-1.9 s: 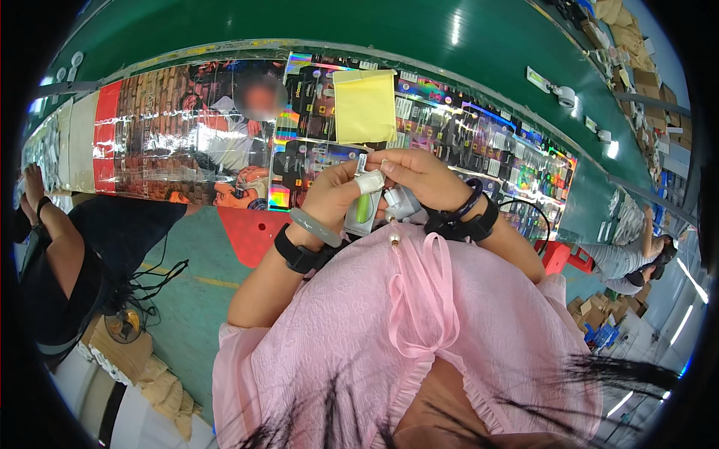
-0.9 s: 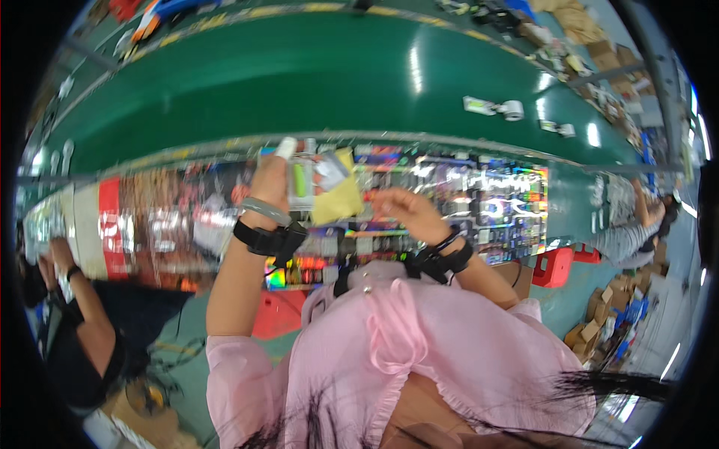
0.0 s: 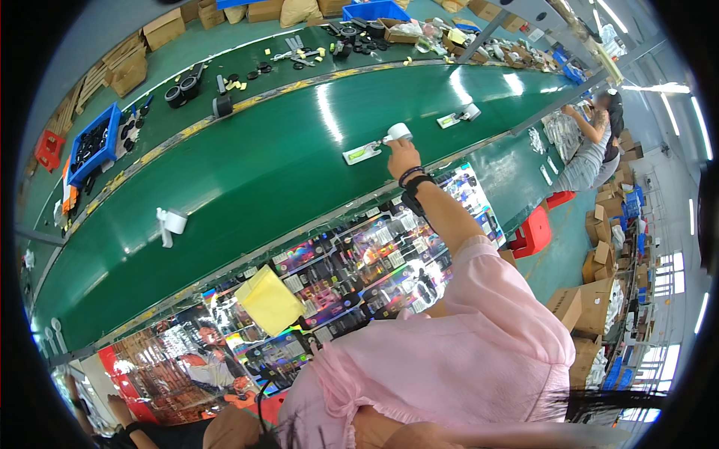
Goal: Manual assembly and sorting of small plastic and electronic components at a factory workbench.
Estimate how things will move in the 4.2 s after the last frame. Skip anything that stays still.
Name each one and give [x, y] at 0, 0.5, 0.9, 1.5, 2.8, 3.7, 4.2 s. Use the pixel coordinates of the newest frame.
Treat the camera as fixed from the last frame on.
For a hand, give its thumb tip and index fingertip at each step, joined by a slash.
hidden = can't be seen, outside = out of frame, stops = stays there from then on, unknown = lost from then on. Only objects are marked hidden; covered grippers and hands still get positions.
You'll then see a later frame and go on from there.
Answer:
white handheld fan housing with green battery: [377, 146] [377, 148] [375, 150] [367, 150] [352, 161] [374, 280] [364, 347]
small metal trimming blade: hidden hidden hidden hidden hidden [374, 263] [358, 309]
left hand: [162, 389]/[145, 367] [152, 335]/[147, 321] [150, 271]/[150, 262] [223, 307]/[227, 293] [326, 183]/[313, 163] [342, 267]/[354, 262] [352, 321]/[343, 297]
right hand: [396, 155]/[390, 145] [376, 152]/[368, 137] [380, 152]/[373, 140] [370, 154]/[363, 140] [347, 167]/[348, 166] [381, 269]/[373, 258] [376, 309]/[367, 307]

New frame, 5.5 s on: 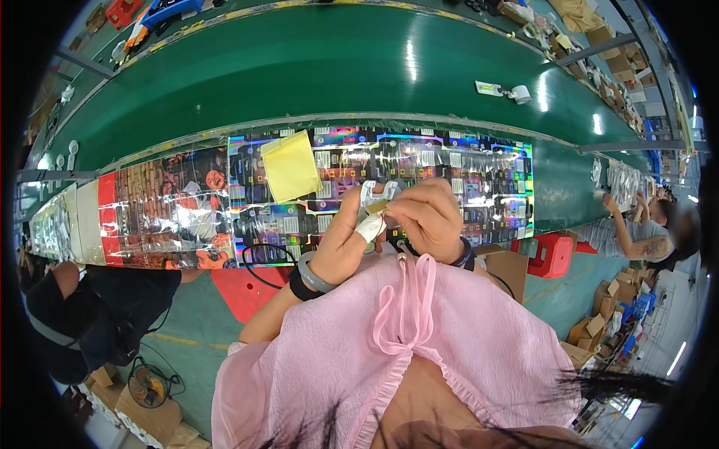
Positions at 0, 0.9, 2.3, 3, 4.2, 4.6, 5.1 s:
white handheld fan housing with green battery: [376, 195] [377, 192] [375, 198] [366, 190] [390, 219] [388, 213] [377, 202]
left hand: [377, 222]/[381, 189] [377, 214]/[378, 182] [375, 216]/[375, 190] [364, 205]/[370, 192] [388, 236]/[388, 216] [389, 230]/[388, 211] [386, 213]/[392, 199]
right hand: [392, 213]/[394, 205] [388, 207]/[393, 201] [385, 211]/[385, 209] [374, 202]/[374, 198] [390, 236]/[374, 202] [391, 228]/[375, 198] [392, 220]/[390, 204]

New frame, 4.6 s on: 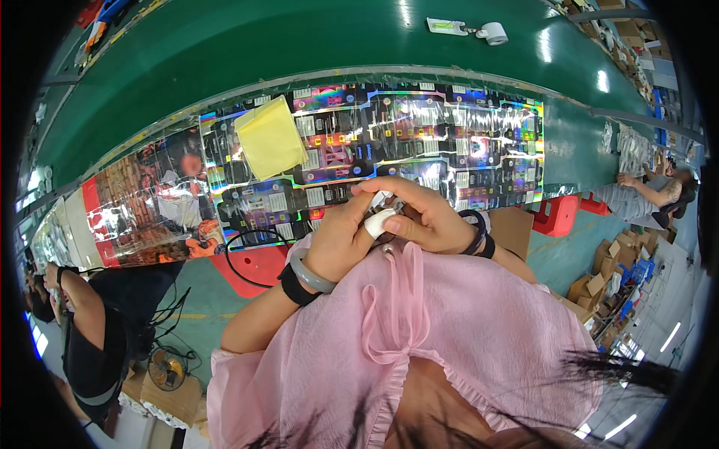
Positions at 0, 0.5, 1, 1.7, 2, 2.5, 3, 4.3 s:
white handheld fan housing with green battery: [383, 202] [364, 196] [360, 210] [356, 209] [349, 208] [340, 220] [339, 216] [353, 216]
small metal trimming blade: hidden hidden [386, 210] [382, 216] [376, 212] [374, 220] hidden hidden
left hand: [384, 219]/[383, 195] [380, 204]/[387, 182] [394, 226]/[381, 174] [397, 235]/[380, 172] [387, 224]/[377, 174] [385, 231]/[379, 183] [374, 221]/[377, 184] [363, 194]/[369, 184]
right hand: [386, 225]/[366, 186] [388, 210]/[385, 194] [392, 214]/[393, 203] [397, 226]/[391, 207] [396, 225]/[386, 207] [397, 233]/[386, 217] [387, 218]/[379, 203] [374, 213]/[357, 181]

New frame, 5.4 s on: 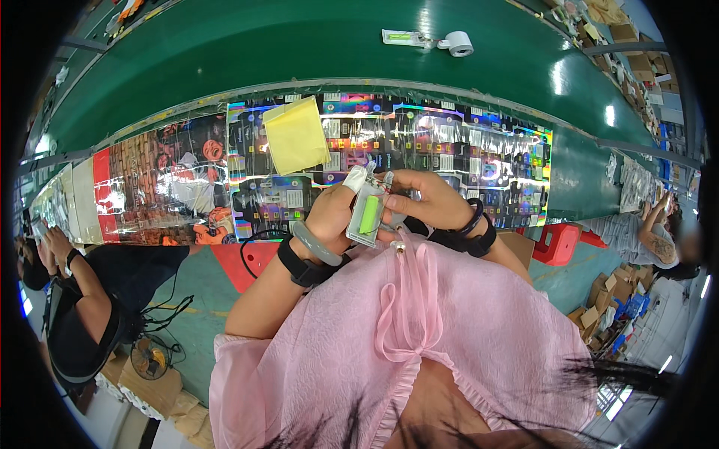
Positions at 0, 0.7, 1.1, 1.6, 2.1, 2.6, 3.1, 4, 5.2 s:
white handheld fan housing with green battery: [370, 210] [350, 123] outside [217, 32] stops
white handheld fan housing with green battery: [429, 42] [429, 42] [406, 23] [402, 25] [418, 33] [488, 59] [544, 161] [553, 281] [487, 223]
small metal trimming blade: hidden hidden hidden hidden hidden [430, 107] [417, 171] [424, 200] hidden
left hand: [358, 177]/[384, 186] [344, 113]/[368, 134] [290, 38]/[308, 39] [324, 31]/[326, 16] [390, 61]/[388, 49] [397, 105]/[408, 109] [405, 182]/[411, 146] [419, 221]/[434, 177] [415, 202]/[425, 178]
right hand: [388, 202]/[376, 185] [401, 154]/[393, 135] [426, 54]/[424, 42] [412, 52]/[414, 51] [420, 61]/[419, 60] [441, 119]/[448, 110] [430, 181]/[440, 169] [435, 210]/[448, 201] [426, 202]/[437, 198]

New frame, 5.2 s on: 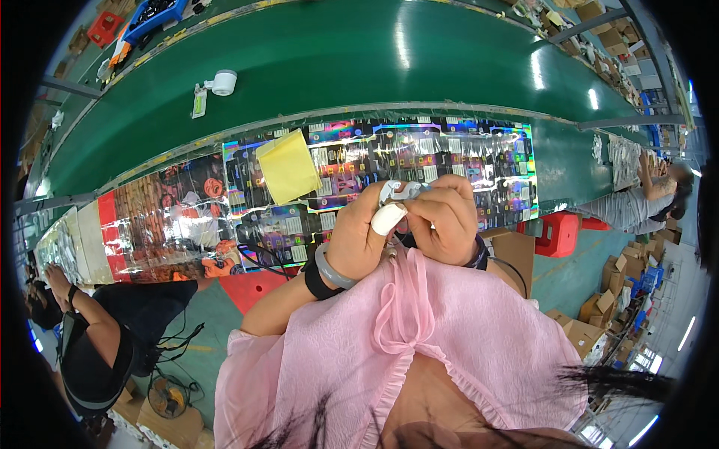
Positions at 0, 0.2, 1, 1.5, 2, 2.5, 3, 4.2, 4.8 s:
white handheld fan housing with green battery: [399, 192] [397, 189] [401, 195] [398, 203] [399, 205] [400, 204] [399, 204] [372, 203] [372, 200]
left hand: [394, 210]/[401, 187] [391, 206]/[397, 184] [399, 212]/[399, 177] [403, 227]/[395, 178] [400, 223]/[400, 182] [401, 224]/[400, 190] [398, 223]/[396, 191] [382, 204]/[385, 186] [378, 206]/[377, 193]
right hand: [406, 208]/[412, 202] [402, 206]/[408, 198] [405, 210]/[411, 205] [407, 223]/[412, 211] [408, 222]/[413, 213] [407, 222]/[410, 213] [406, 219]/[406, 210] [396, 189]/[384, 172] [387, 194]/[372, 178]

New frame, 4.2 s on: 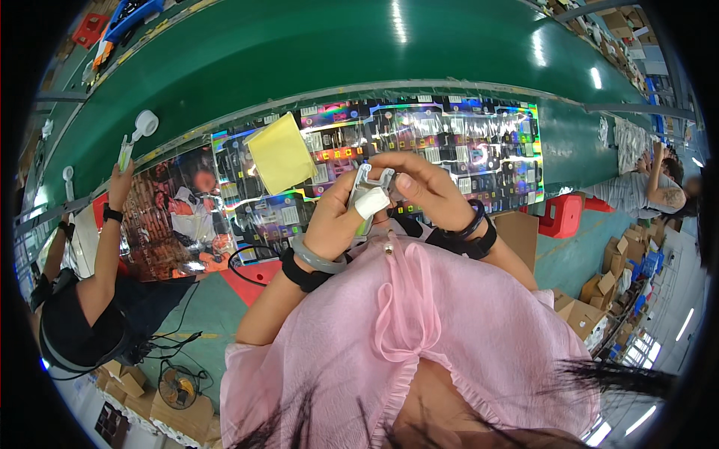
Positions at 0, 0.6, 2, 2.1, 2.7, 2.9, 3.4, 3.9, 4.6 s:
white handheld fan housing with green battery: [371, 192] [371, 188] [223, 76] [223, 76] [223, 76] [223, 76] [223, 76] hidden hidden
left hand: [381, 197]/[384, 176] [376, 198]/[375, 182] [323, 95]/[328, 94] [344, 105]/[348, 103] [475, 196]/[469, 200] [476, 187]/[466, 200] [475, 186]/[464, 203] [456, 250]/[453, 251] [382, 223]/[378, 219]
right hand: [396, 181]/[383, 161] [386, 186]/[370, 168] [443, 278]/[439, 277] [443, 276]/[439, 275] [405, 327]/[400, 328] [370, 350]/[366, 350] [425, 312]/[422, 311] [414, 289]/[411, 287] [372, 273]/[370, 270]

